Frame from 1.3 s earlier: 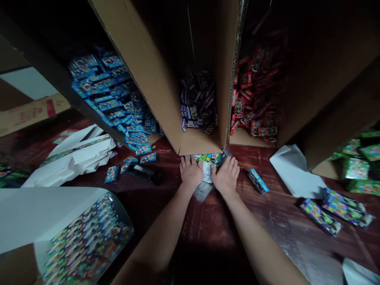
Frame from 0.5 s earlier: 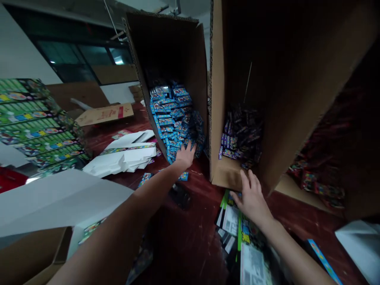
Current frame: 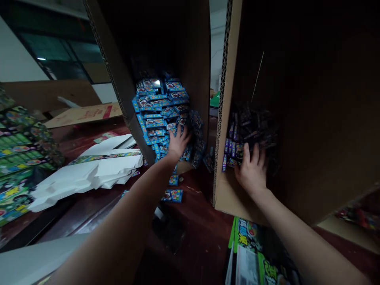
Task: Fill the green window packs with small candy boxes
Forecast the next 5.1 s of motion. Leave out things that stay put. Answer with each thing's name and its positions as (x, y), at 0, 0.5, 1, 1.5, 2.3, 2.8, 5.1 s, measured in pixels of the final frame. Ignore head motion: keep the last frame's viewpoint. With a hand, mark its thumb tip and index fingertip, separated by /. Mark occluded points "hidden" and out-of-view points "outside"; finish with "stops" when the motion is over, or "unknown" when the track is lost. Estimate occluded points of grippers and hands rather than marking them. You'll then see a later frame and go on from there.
handful of blue candy boxes: hidden hidden (181, 126) (182, 132) (188, 174) (213, 244) (204, 255)
handful of purple candy boxes: hidden hidden hidden (253, 133) (314, 250) outside outside
left hand: (186, 139)/(193, 132) (189, 136)/(193, 127) (190, 133)/(190, 127) (189, 138)/(195, 132) (195, 183)/(189, 158) (230, 280)/(216, 241) unknown
right hand: (237, 164)/(247, 144) (235, 158)/(245, 139) (249, 126)/(273, 109) (244, 138)/(258, 124) outside/(326, 246) outside unknown

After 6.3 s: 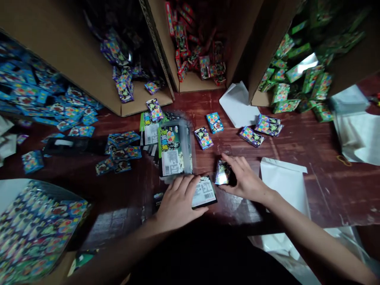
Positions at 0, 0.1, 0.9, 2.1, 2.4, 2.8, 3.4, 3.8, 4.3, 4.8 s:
green window pack: (187, 194) (187, 195) (189, 194) (188, 204) (188, 204) (188, 204) (188, 204) (187, 203) (189, 202) (195, 197)
purple candy box: (224, 173) (229, 170) (225, 189) (235, 178) (240, 178) (246, 173) (245, 180) (238, 204) (236, 202) (229, 197)
blue candy box: hidden hidden hidden (213, 173) (223, 171) (226, 171) (230, 178) (224, 200) (223, 198) hidden
left hand: (204, 208)/(200, 178) (206, 208)/(200, 178) (208, 211)/(205, 179) (195, 153)/(211, 146) (234, 180)/(213, 151) (228, 179)/(228, 148) (225, 211)/(225, 158) (201, 216)/(201, 186) (201, 213)/(203, 184) (206, 212)/(209, 182)
right hand: (222, 184)/(223, 154) (226, 182)/(230, 153) (227, 204)/(222, 176) (235, 189)/(232, 162) (238, 188)/(239, 159) (244, 184)/(245, 153) (236, 192)/(233, 161) (230, 212)/(224, 183) (225, 212)/(221, 182) (235, 209)/(224, 184)

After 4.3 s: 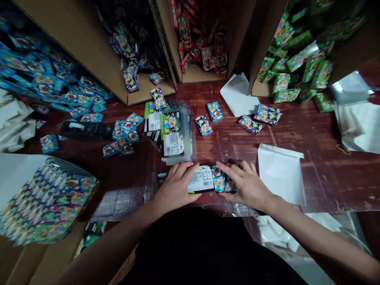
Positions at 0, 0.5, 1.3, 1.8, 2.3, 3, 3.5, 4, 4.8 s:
green window pack: (186, 181) (192, 176) (201, 172) stops
purple candy box: (230, 181) (224, 177) hidden hidden hidden hidden hidden hidden hidden
handful of red candy boxes: hidden hidden hidden (193, 56) (204, 72) (231, 116) (229, 121) stops
red candy box: hidden hidden hidden hidden hidden (231, 140) (238, 150) (246, 161) (245, 178)
green candy box: hidden hidden hidden (271, 84) (291, 81) (309, 129) (291, 139) (274, 175) (259, 181)
left hand: (198, 192)/(200, 165) (203, 192)/(206, 164) (201, 153)/(207, 122) (213, 39)/(189, 42) (215, 54)/(207, 53) (234, 128)/(236, 117) (237, 143)/(232, 137) (247, 145)/(241, 150) (237, 198)/(254, 155)
right hand: (220, 191)/(217, 163) (230, 189)/(220, 166) (254, 128)/(262, 108) (256, 92)/(268, 78) (290, 90)/(293, 82) (310, 151)/(317, 135) (284, 152)/(293, 117) (269, 190)/(284, 167) (246, 192)/(258, 160)

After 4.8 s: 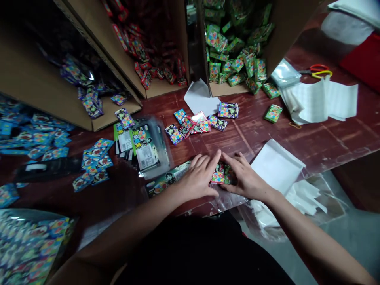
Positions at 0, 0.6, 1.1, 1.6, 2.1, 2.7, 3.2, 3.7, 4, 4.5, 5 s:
green window pack: (175, 179) (176, 190) (177, 185) (175, 180) (182, 175) (188, 180) (180, 190) (177, 190) (178, 189) (192, 183) (198, 181)
red candy box: (218, 174) (205, 184) hidden hidden hidden hidden hidden hidden hidden hidden hidden
green candy box: (229, 174) (213, 183) (209, 180) (217, 161) (209, 163) hidden hidden hidden hidden hidden hidden
white sticker sheet: (276, 168) (276, 168) (276, 168) (276, 168) (276, 168) (276, 168) (276, 168) (276, 168) (276, 168) (279, 164) (246, 169)
left hand: (217, 195)/(219, 151) (192, 201)/(191, 172) (196, 199)/(196, 170) (195, 189)/(191, 162) (201, 181)/(189, 152) (199, 170)/(179, 145) (175, 163)/(180, 160) (180, 164)/(180, 163) (181, 161)/(182, 163) (188, 159)/(185, 158) (199, 155)/(197, 150)
right hand: (223, 187)/(224, 155) (211, 197)/(201, 166) (219, 190)/(207, 169) (223, 176)/(215, 154) (222, 175)/(211, 150) (205, 165)/(203, 149) (198, 169)/(198, 160) (194, 167)/(194, 166) (194, 161)/(197, 163) (260, 138)/(258, 129) (249, 146)/(250, 148)

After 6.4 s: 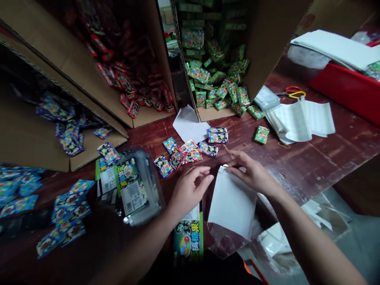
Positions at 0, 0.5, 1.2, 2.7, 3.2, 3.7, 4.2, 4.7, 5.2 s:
green window pack: (188, 231) (189, 225) (182, 244) (168, 241) (179, 257) (174, 263) (169, 270) (178, 262) (169, 278)
white sticker sheet: (233, 202) (231, 194) (233, 183) stops
left hand: (210, 177)/(211, 172) (184, 202)/(183, 183) (179, 209)/(184, 205) (153, 218)/(149, 198) (171, 242)/(166, 224) (161, 230)/(163, 226) (163, 229)/(165, 227) (169, 239)/(170, 229) (164, 246)/(166, 234)
right hand: (229, 170)/(226, 153) (232, 172)/(233, 155) (187, 207)/(177, 180) (194, 208)/(200, 179) (189, 225)/(198, 187) (187, 231)/(196, 196) (178, 229)/(191, 186) (188, 236)/(184, 217) (171, 242)/(169, 232)

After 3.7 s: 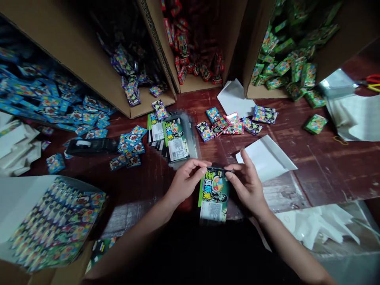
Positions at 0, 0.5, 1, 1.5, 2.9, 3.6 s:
green window pack: (214, 195) (213, 195) (217, 195) (212, 201) (126, 215) (126, 215)
green window pack: hidden hidden hidden hidden (192, 198) (193, 219)
left hand: (207, 169)/(207, 168) (210, 168)/(210, 168) (215, 176)/(214, 171) (210, 179)/(210, 173) (199, 192)/(206, 178) (204, 239)/(205, 208)
right hand: (228, 177)/(243, 152) (226, 169)/(240, 142) (237, 174)/(235, 161) (218, 178)/(216, 171) (204, 180)/(204, 168) (207, 215)/(201, 207)

